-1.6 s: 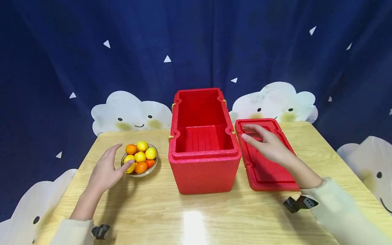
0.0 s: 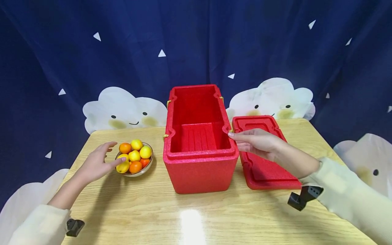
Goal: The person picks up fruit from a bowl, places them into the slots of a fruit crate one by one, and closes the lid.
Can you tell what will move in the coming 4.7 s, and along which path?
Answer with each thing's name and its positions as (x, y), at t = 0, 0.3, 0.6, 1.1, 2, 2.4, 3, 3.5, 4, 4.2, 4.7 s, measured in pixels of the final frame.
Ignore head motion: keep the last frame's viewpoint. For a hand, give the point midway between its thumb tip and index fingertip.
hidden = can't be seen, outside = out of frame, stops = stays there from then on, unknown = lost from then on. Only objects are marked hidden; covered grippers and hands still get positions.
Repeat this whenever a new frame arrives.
yellow lemon: (122, 167) (122, 167) (124, 165) (124, 164) (124, 160) (127, 157) (138, 144) (144, 128) (151, 110) (156, 105) (173, 90)
left hand: (123, 151) (125, 157) (127, 162) (127, 165) (127, 161) (131, 156) (141, 142) (147, 126) (154, 109) (158, 103) (175, 88)

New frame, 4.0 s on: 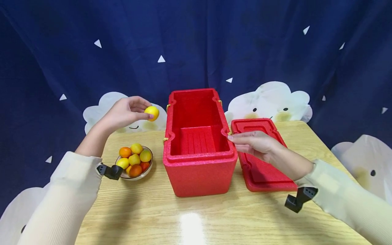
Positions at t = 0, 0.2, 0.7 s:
yellow lemon: (151, 114) (156, 108) (173, 94)
left hand: (154, 112) (158, 106) (174, 92)

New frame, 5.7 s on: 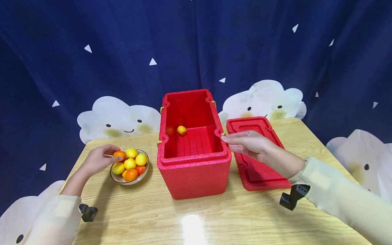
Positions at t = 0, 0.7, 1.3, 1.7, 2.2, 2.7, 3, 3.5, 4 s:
orange tangerine: (119, 157) (121, 153) (133, 147) (139, 140) (140, 130) (145, 119) (149, 112) (163, 100) (175, 85)
left hand: (124, 153) (126, 151) (137, 145) (142, 138) (143, 128) (147, 117) (151, 110) (166, 98) (177, 82)

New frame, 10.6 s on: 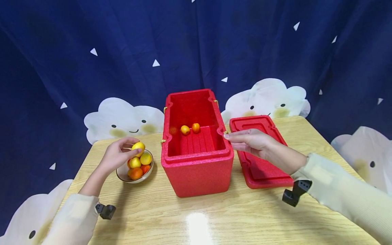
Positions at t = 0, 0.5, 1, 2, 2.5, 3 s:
yellow lemon: (138, 148) (143, 143) (144, 137) (151, 115) (159, 100) (169, 86)
left hand: (142, 146) (146, 141) (147, 136) (155, 112) (161, 99) (172, 83)

